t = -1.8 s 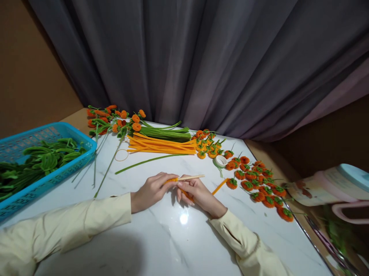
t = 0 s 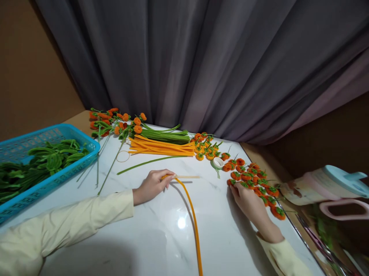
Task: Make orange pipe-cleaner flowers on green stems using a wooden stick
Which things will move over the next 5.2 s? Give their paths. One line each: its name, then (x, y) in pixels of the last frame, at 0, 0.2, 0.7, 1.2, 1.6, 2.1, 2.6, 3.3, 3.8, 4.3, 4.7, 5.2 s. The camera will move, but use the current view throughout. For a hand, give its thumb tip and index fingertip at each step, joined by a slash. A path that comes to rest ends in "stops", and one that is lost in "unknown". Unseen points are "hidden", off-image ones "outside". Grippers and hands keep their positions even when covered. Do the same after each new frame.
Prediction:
wooden stick: (181, 177) (182, 178) (183, 180) (182, 186) (178, 194) (181, 210) (186, 211) (190, 199) (189, 195) (190, 192) (187, 186) (182, 190)
orange pipe cleaner: (194, 219) (194, 217) (194, 217) (195, 222) (198, 222) (210, 223) (211, 222) (212, 225) (211, 225) (208, 227) (206, 227) (220, 225)
orange flower head with green base: (231, 183) (231, 176) stops
left hand: (174, 175)/(175, 179) (174, 176)/(175, 180) (175, 175)/(174, 181) (175, 180)/(173, 186) (177, 186)/(172, 190) (177, 195)/(170, 198) (177, 192)/(171, 195) (179, 186)/(172, 188) (179, 186)/(172, 186) (179, 185)/(180, 180) (177, 183)/(182, 185) (177, 185)/(179, 189)
right hand: (232, 186)/(233, 193) (222, 179)/(224, 187) (177, 188)/(174, 199) (176, 196)/(177, 210) (180, 197)/(177, 209) (183, 196)/(184, 209) (183, 194)/(184, 206) (182, 189)/(180, 204) (183, 187)/(179, 201) (183, 188)/(179, 200) (182, 187)/(177, 200) (180, 195)/(174, 206)

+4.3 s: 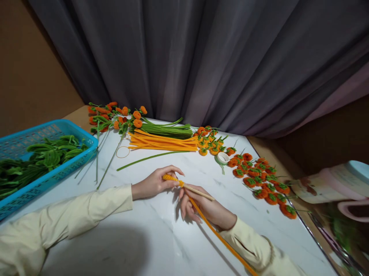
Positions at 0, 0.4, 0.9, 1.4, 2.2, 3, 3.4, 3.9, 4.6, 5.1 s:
wooden stick: (193, 189) (190, 183) (184, 187) (179, 196) (185, 208) (193, 187) (188, 183) (183, 189) (177, 197) (183, 207)
orange pipe cleaner: (212, 228) (210, 227) (225, 226) (225, 224) (225, 223) (201, 223) (203, 223) (210, 226) (214, 223) (216, 220)
left hand: (180, 182)/(181, 177) (178, 180)/(183, 182) (178, 182)/(181, 186) (178, 187)/(178, 190) (176, 191)/(176, 193) (180, 179)/(187, 181) (178, 180)/(183, 182) (177, 181)/(180, 187) (177, 189)/(177, 194) (175, 189)/(174, 196)
right hand: (184, 186)/(181, 198) (183, 184)/(178, 198) (181, 193)/(175, 205) (186, 200)/(179, 212) (187, 196)/(190, 207) (185, 188)/(181, 200) (183, 186)/(173, 199) (182, 196)/(172, 207) (186, 202)/(179, 218) (187, 198)/(194, 209)

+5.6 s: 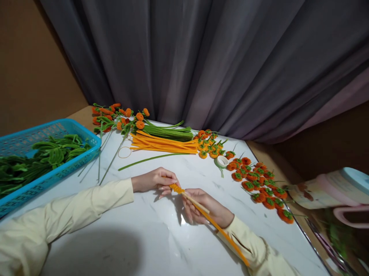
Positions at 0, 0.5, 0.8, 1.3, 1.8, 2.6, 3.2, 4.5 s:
wooden stick: (190, 199) (190, 187) (190, 186) (182, 182) (179, 189) (180, 205) (187, 199) (181, 185)
orange pipe cleaner: (212, 221) (204, 217) (203, 216) (201, 215) (201, 211) (203, 213) (202, 209) (198, 206)
left hand: (177, 182)/(178, 188) (179, 180)/(183, 179) (176, 183)/(184, 179) (175, 180)/(179, 182) (175, 180)/(175, 184) (177, 194)/(175, 200) (176, 185)/(173, 191) (176, 177)/(177, 183)
right hand: (185, 193)/(188, 206) (186, 188)/(183, 201) (185, 186)/(182, 203) (182, 190)/(178, 208) (185, 193)/(181, 213) (187, 195)/(173, 211) (187, 192)/(191, 204) (184, 188)/(172, 202)

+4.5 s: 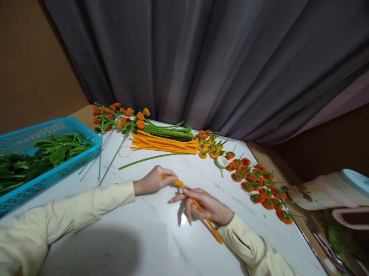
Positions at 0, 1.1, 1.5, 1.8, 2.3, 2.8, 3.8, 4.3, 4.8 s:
wooden stick: (181, 185) (184, 196) (188, 181) (187, 178) (181, 182) (179, 188) (186, 186) (185, 178) (181, 180)
orange pipe cleaner: (198, 205) (195, 203) (196, 199) (195, 198) (194, 199) (196, 200) (191, 194) (188, 185) (185, 184)
left hand: (177, 177)/(177, 182) (174, 181)/(173, 187) (178, 173)/(182, 176) (177, 174)/(181, 176) (176, 176)/(176, 182) (175, 179)/(174, 184) (176, 173)/(177, 180) (177, 173)/(180, 174) (176, 175)/(177, 179)
right hand: (184, 188)/(172, 202) (185, 191)/(189, 205) (187, 181)/(184, 195) (187, 181)/(183, 194) (184, 190)/(176, 202) (189, 195)/(188, 209) (186, 186)/(187, 200) (188, 181)/(185, 192) (186, 183)/(182, 194)

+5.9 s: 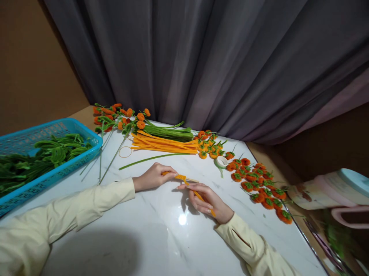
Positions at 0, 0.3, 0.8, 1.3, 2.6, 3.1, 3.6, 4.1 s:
wooden stick: (183, 179) (180, 182) (178, 185) (180, 196) (186, 178) (180, 178) (178, 185) (180, 197)
orange pipe cleaner: (186, 183) (185, 187) (186, 190) (183, 194) (186, 178) (182, 179) (179, 186) (179, 195)
left hand: (176, 174)/(177, 177) (176, 176)/(176, 180) (175, 177)/(173, 182) (174, 182)/(170, 187) (176, 173)/(180, 175) (174, 172)/(174, 177) (174, 174)/(171, 180) (173, 181)/(166, 186)
right hand: (189, 187)/(178, 190) (188, 189)/(179, 197) (190, 190)/(192, 201) (190, 192)/(195, 204) (188, 182)/(186, 192) (186, 186)/(177, 194) (187, 190)/(183, 201) (189, 192)/(198, 206)

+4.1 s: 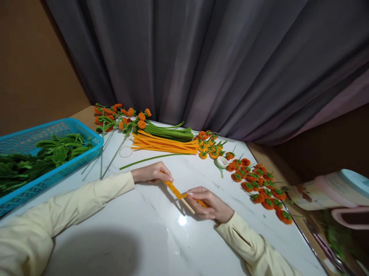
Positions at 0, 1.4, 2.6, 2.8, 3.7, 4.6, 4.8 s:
wooden stick: (180, 196) (184, 176) (178, 197) (179, 196) (188, 178) (179, 183) (177, 188)
orange pipe cleaner: (179, 195) (184, 176) (177, 196) (177, 193) (185, 177) (177, 182) (175, 185)
left hand: (173, 180)/(166, 186) (176, 171)/(178, 174) (173, 181)/(163, 186) (172, 180)/(164, 183) (176, 170)/(180, 173) (173, 172)/(171, 178) (173, 176)/(168, 182)
right hand: (189, 192)/(198, 206) (188, 182)/(183, 188) (189, 194)/(191, 205) (189, 193)/(193, 204) (191, 183)/(191, 191) (186, 190)/(185, 200) (186, 194)/(192, 205)

